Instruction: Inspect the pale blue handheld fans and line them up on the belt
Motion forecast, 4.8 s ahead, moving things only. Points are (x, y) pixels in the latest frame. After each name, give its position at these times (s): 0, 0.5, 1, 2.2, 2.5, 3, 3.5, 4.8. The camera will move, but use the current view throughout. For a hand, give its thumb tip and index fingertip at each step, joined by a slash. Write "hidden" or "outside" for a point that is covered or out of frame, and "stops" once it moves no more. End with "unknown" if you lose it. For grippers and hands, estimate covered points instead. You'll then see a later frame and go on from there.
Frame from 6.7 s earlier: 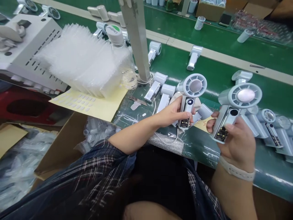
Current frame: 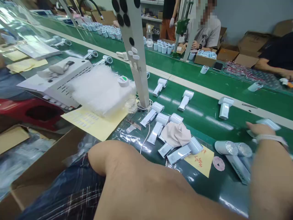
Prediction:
pale blue handheld fan: hidden (216, 100) hidden (170, 117) (170, 116) (170, 125) hidden (152, 139)
pale blue handheld fan: (267, 126) (231, 110) hidden (182, 114) (181, 117) (181, 127) hidden (163, 142)
white charging cable: (145, 141) (145, 141) (145, 141) (161, 171) (162, 173) (166, 167) (167, 172) (169, 172)
pale pink wiping cloth: (176, 133) (176, 133) (176, 133) (176, 133) (176, 133) hidden hidden (182, 138)
right hand: (239, 119)/(243, 120) (223, 110)/(227, 113) unknown

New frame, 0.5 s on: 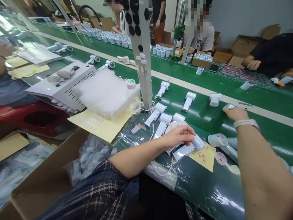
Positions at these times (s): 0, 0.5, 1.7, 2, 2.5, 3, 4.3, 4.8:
pale blue handheld fan: (215, 99) hidden (174, 115) (175, 115) (176, 122) hidden (160, 136) (155, 150)
pale blue handheld fan: (229, 108) hidden (186, 112) (186, 114) (187, 123) hidden (170, 138) (166, 156)
white charging cable: (165, 173) (165, 173) (164, 175) (163, 175) (165, 168) (169, 170) (177, 167) (177, 167)
pale pink wiping cloth: (173, 128) (173, 128) (173, 128) (173, 128) hidden hidden (188, 134) (175, 149)
left hand: (202, 142)/(194, 140) (195, 139)/(194, 138) (169, 109)/(181, 117) (161, 103)/(180, 119) (166, 108)/(182, 129) unknown

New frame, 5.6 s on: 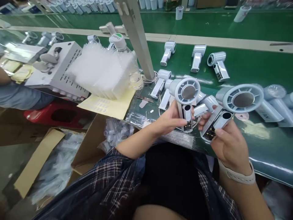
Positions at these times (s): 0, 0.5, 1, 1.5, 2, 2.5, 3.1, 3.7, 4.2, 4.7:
pale blue handheld fan: (186, 103) (191, 108) (185, 107) (187, 108) (185, 105) (181, 105) (182, 105) (197, 111) (189, 112) (194, 112)
pale blue handheld fan: (228, 111) (218, 112) (216, 112) (216, 113) (215, 113) (217, 113) (216, 114) (225, 116) (224, 118) (220, 118)
left hand: (188, 115)/(187, 105) (196, 135)/(191, 112) (190, 124)/(187, 110) (192, 124)/(187, 109) (190, 120)/(188, 107) (186, 124)/(184, 110) (190, 120)/(183, 106) (195, 123)/(190, 106) (190, 114)/(192, 106) (195, 122)/(191, 107)
right hand: (211, 125)/(213, 110) (204, 125)/(203, 118) (203, 124)/(202, 116) (205, 122)/(203, 118) (205, 120)/(202, 117) (209, 120)/(204, 114) (218, 116)/(207, 117) (224, 119)/(212, 115) (232, 118)/(217, 113) (220, 118)/(221, 111)

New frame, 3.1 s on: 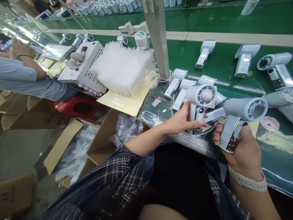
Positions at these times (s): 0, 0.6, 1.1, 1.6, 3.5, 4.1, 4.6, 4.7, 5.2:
pale blue handheld fan: (200, 106) (218, 114) (208, 114) (213, 115) (281, 140) hidden hidden hidden hidden
pale blue handheld fan: (239, 120) (252, 124) (251, 125) (244, 124) outside hidden hidden hidden hidden
pale blue handheld fan: (245, 59) (245, 59) (245, 59) (245, 59) (245, 59) (245, 59) (288, 42) (280, 34) (222, 100)
pale blue handheld fan: (276, 68) (276, 68) (276, 68) (276, 68) (276, 68) (276, 68) outside outside (286, 93)
left hand: (209, 124)/(199, 108) (218, 127)/(209, 108) (211, 118)/(210, 109) (216, 127)/(209, 110) (255, 152)/(268, 126) (225, 118)/(231, 110) (228, 116)/(232, 108) (230, 114)/(233, 108) (229, 98)/(235, 111)
right hand: (242, 122)/(227, 122) (252, 127)/(235, 121) (262, 127)/(241, 119) (245, 124)/(246, 116) (261, 159)/outside outside (267, 59)/(282, 61) (268, 61)/(285, 63) (253, 118)/(271, 112)

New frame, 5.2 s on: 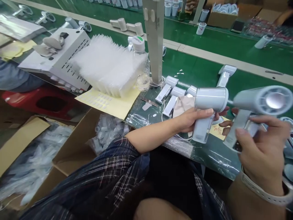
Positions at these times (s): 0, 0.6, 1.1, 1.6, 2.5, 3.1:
pale blue handheld fan: (207, 111) (213, 116) (202, 95) (195, 95) (193, 95) (178, 82)
pale blue handheld fan: (254, 115) (222, 130) (221, 102) (213, 96) (213, 95) (191, 81)
left hand: (214, 112)/(217, 121) (209, 103)/(221, 113) (188, 80)/(208, 92) (179, 76)/(200, 99) (174, 79)/(197, 101) (160, 77)/(189, 90)
right hand: (230, 128)/(242, 124) (216, 131)/(226, 120) (195, 134)/(198, 135) (189, 129)/(187, 135) (199, 130)/(194, 139) (203, 136)/(201, 138)

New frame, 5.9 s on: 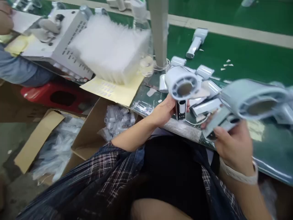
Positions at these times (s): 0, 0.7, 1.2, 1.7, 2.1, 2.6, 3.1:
pale blue handheld fan: (182, 93) (192, 104) (187, 103) (193, 105) (190, 100) (196, 100) (204, 101)
pale blue handheld fan: (240, 110) (223, 110) (217, 111) (220, 115) (219, 110) (216, 111) (237, 113)
left hand: (182, 98)/(188, 99) (200, 125)/(192, 108) (193, 124)/(187, 107) (195, 123)/(190, 106) (193, 117)/(189, 102) unknown
right hand: (211, 127)/(215, 117) (209, 124)/(209, 116) (204, 125)/(205, 116) (209, 124)/(209, 114) (211, 120)/(208, 113) (224, 113)/(206, 112) (231, 117)/(219, 119)

